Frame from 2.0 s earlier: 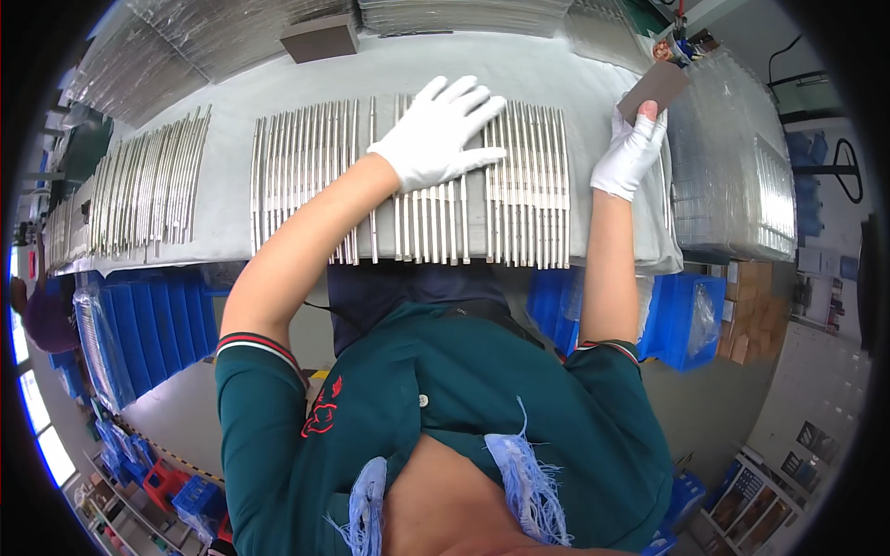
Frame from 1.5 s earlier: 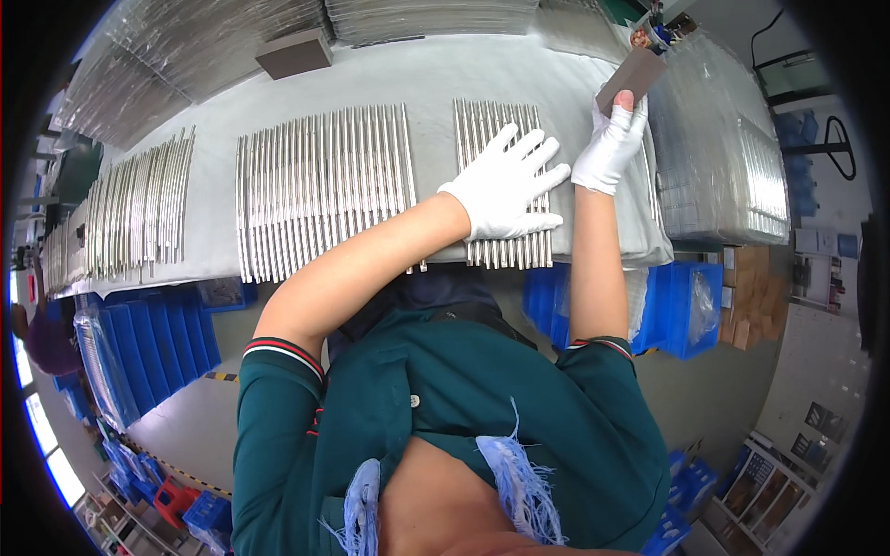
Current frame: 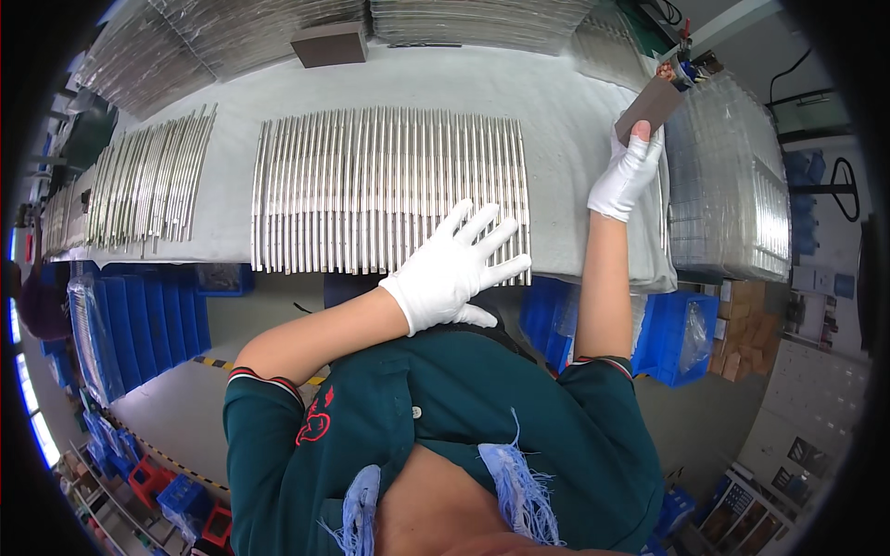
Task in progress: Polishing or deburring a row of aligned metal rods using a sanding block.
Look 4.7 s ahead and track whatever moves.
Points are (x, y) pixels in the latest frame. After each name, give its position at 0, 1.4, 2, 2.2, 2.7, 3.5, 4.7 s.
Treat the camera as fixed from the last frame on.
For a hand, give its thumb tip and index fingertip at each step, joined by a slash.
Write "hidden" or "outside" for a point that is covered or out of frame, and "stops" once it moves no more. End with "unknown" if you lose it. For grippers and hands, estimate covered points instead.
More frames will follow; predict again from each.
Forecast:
brown sanding block: (649, 108) (635, 102) (636, 99) (636, 103) (636, 101) (615, 98) (603, 95)
row of aligned metal rods: (391, 192) (395, 192) (413, 189) (406, 192) (421, 188) (418, 188) (431, 189)
left hand: (492, 322)/(527, 258) (414, 297)/(408, 208) (383, 286)/(351, 198) (405, 291)/(379, 196) (351, 233)/(308, 166) (346, 241)/(300, 179) (353, 268)/(316, 188)
right hand: (645, 122)/(649, 109) (630, 114)/(635, 104) (629, 113)/(639, 102) (629, 114)/(640, 106) (630, 114)/(638, 105) (599, 108)/(632, 98) (586, 113)/(621, 95)

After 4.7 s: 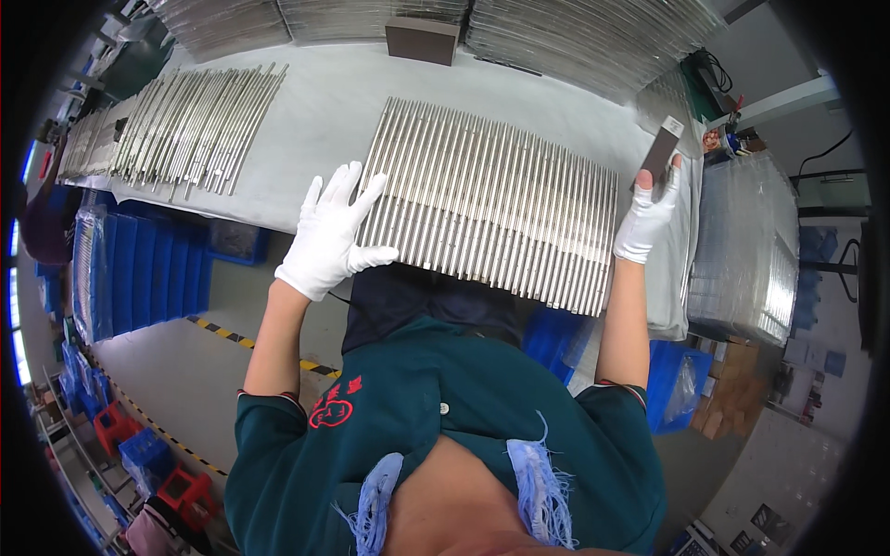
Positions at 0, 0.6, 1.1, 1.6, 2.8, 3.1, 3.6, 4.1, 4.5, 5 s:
brown sanding block: (659, 153) (682, 164) (675, 163) (688, 169) (681, 164) (690, 170) (692, 173) (686, 168) (607, 150) (612, 163)
row of aligned metal rods: (492, 203) (485, 197) (485, 196) (489, 204) (487, 202) (459, 192) (491, 203) (465, 198) (498, 200) (492, 202)
left hand: (402, 261)/(379, 175) (432, 242)/(415, 162) (438, 253)/(424, 167) (404, 233)/(377, 157) (497, 288)/(508, 197) (462, 266)/(464, 184) (539, 304)/(564, 229) (504, 299)/(524, 218) (545, 319)/(576, 241) (529, 300)/(552, 222)
right hand: (642, 167)/(673, 156) (674, 175)/(689, 169) (664, 169)/(685, 165) (685, 180)/(690, 172) (671, 173)/(687, 167) (686, 183)/(686, 170) (689, 187)/(690, 173) (679, 180)/(684, 169) (591, 172)/(629, 144) (616, 165)/(647, 161)

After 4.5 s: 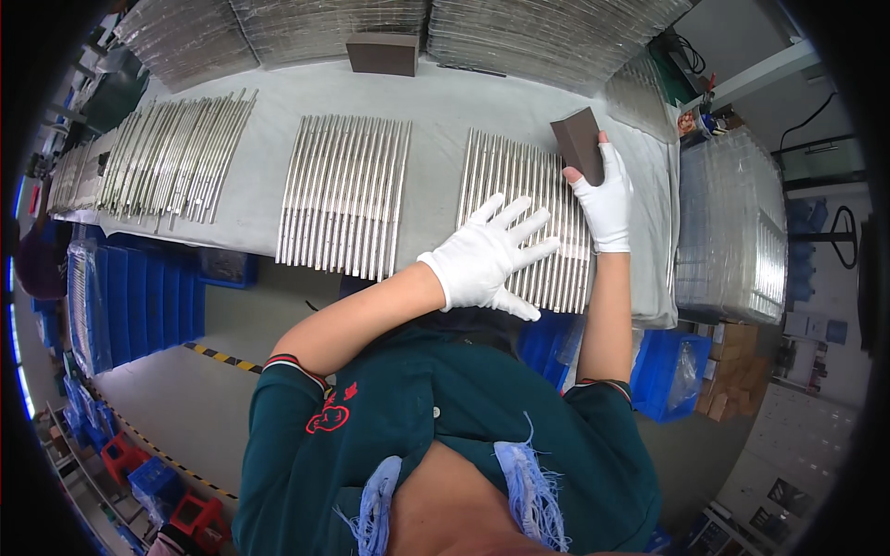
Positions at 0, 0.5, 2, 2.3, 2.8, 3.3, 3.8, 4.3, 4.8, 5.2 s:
brown sanding block: (578, 143) (586, 156) (535, 157) (659, 128) (655, 130) (658, 132) (648, 129) (648, 128) (647, 129) (640, 127)
row of aligned metal rods: (470, 206) (464, 208) (423, 203) (428, 203) (425, 205) (415, 203) stops
left hand: (528, 319)/(554, 238) (510, 302)/(527, 222) (540, 279)/(531, 192) (546, 290)/(550, 205) (538, 330)/(563, 253) (567, 338)/(591, 264) (509, 318)/(528, 250) (535, 327)/(563, 266) (549, 318)/(568, 261) (473, 305)/(485, 229)
right hand: (563, 167)/(600, 135) (589, 157)/(622, 150) (555, 177)/(550, 139) (655, 142)/(676, 134) (653, 145)/(667, 137) (654, 147)/(668, 141) (645, 143)/(661, 137) (646, 142)/(663, 137) (645, 143)/(662, 139) (638, 139)/(658, 134)

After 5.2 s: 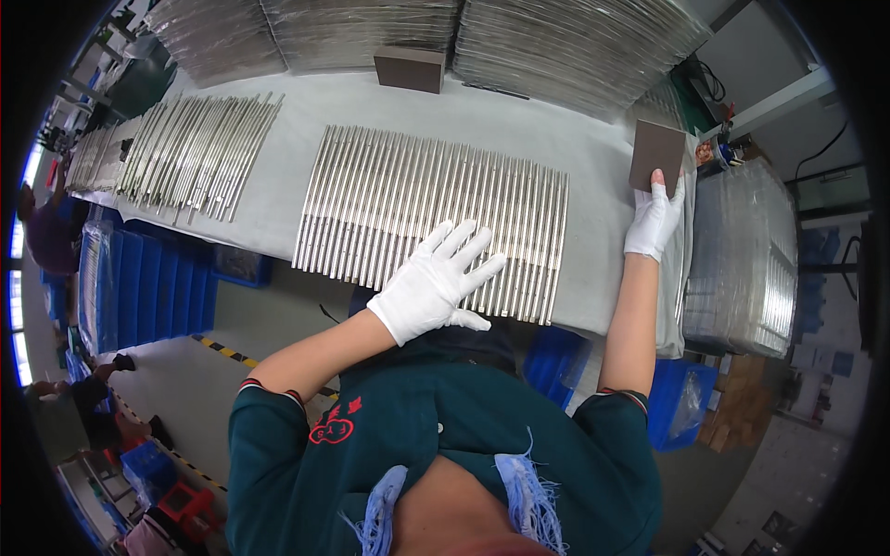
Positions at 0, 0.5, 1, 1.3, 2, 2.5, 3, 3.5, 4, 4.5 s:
brown sanding block: (658, 156) (601, 148) (561, 151) (557, 149) (663, 136) (645, 134) (674, 145) (675, 145) (668, 145) (663, 143)
row of aligned metal rods: (435, 217) (434, 218) (436, 218) (435, 217) (435, 220) (441, 218) (441, 218) (467, 225) (455, 223) (469, 217)
left hand: (483, 324)/(499, 250) (534, 294)/(537, 223) (533, 291)/(530, 213) (530, 290)/(528, 214) (527, 295)/(532, 213) (565, 339)/(591, 261) (478, 286)/(479, 211) (442, 249)/(419, 175) (456, 258)/(436, 182) (418, 234)/(381, 165)
right hand: (656, 169)/(676, 164) (609, 164)/(629, 138) (575, 171)/(576, 134) (575, 172)/(575, 135) (663, 150)/(688, 139) (648, 147)/(671, 139) (671, 157)/(691, 153) (671, 157)/(691, 155) (667, 157)/(687, 155) (660, 153)/(686, 151)

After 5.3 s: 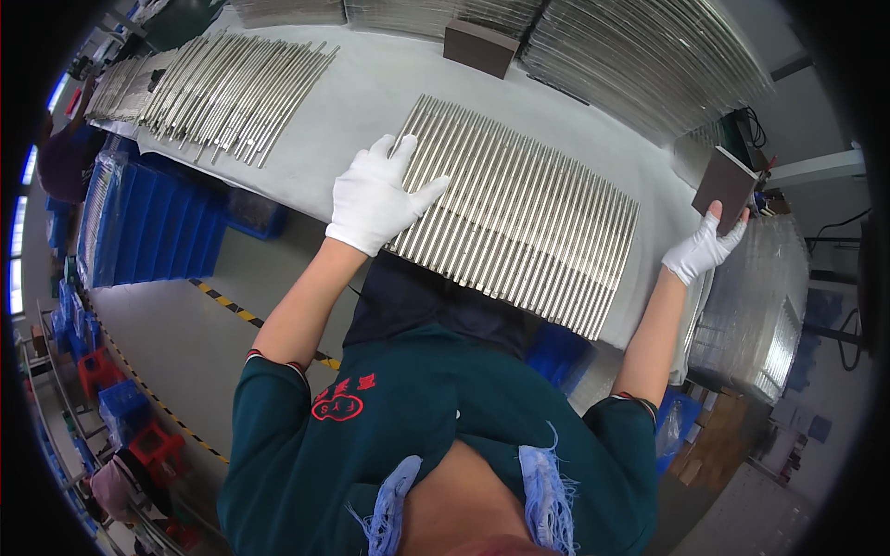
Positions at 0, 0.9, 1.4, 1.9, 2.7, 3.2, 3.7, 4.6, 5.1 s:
brown sanding block: (725, 188) (546, 125) (574, 143) (572, 210) (695, 224) (638, 211) (582, 213) (554, 232) (672, 234)
left hand: (438, 183)/(407, 137) (509, 310)/(537, 256) (501, 302)/(535, 266) (502, 319)/(530, 283) (502, 321)/(534, 280) (509, 305)/(541, 273) (512, 325)/(533, 292) (513, 322)/(531, 293) (517, 318)/(543, 278)
right hand: (718, 200)/(742, 205) (567, 131)/(566, 104) (584, 156)/(606, 112) (580, 229)/(591, 191) (686, 235)/(712, 230) (644, 228)/(675, 208) (589, 235)/(596, 194) (573, 254)/(580, 212) (672, 252)/(701, 236)

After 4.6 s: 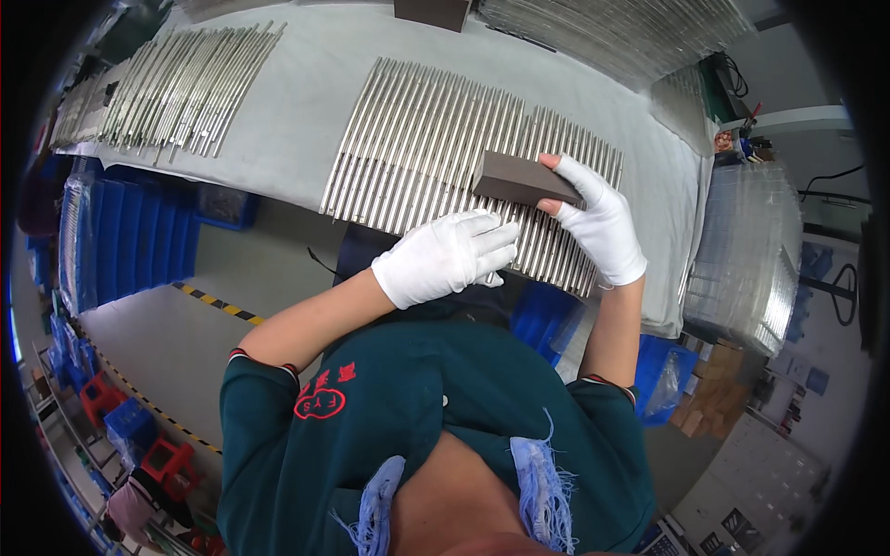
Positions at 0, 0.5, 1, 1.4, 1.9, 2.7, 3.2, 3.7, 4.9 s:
brown sanding block: (526, 182) (655, 178) (605, 180) (517, 96) (557, 133) (587, 201) (692, 177) (693, 181) (637, 163)
left hand: (491, 282)/(507, 249) (495, 277)/(518, 232) (507, 273)/(538, 235) (505, 271)/(537, 237) (507, 285)/(535, 259) (508, 291)/(526, 264) (509, 298)/(539, 246) (527, 291)/(559, 233) (579, 309)/(605, 281)
right hand: (549, 204)/(551, 159) (656, 196)/(686, 180) (612, 198)/(640, 172) (537, 106)/(533, 70) (569, 150)/(574, 107) (599, 219)/(613, 178) (682, 190)/(715, 196) (686, 193)/(716, 199) (646, 184)/(662, 153)

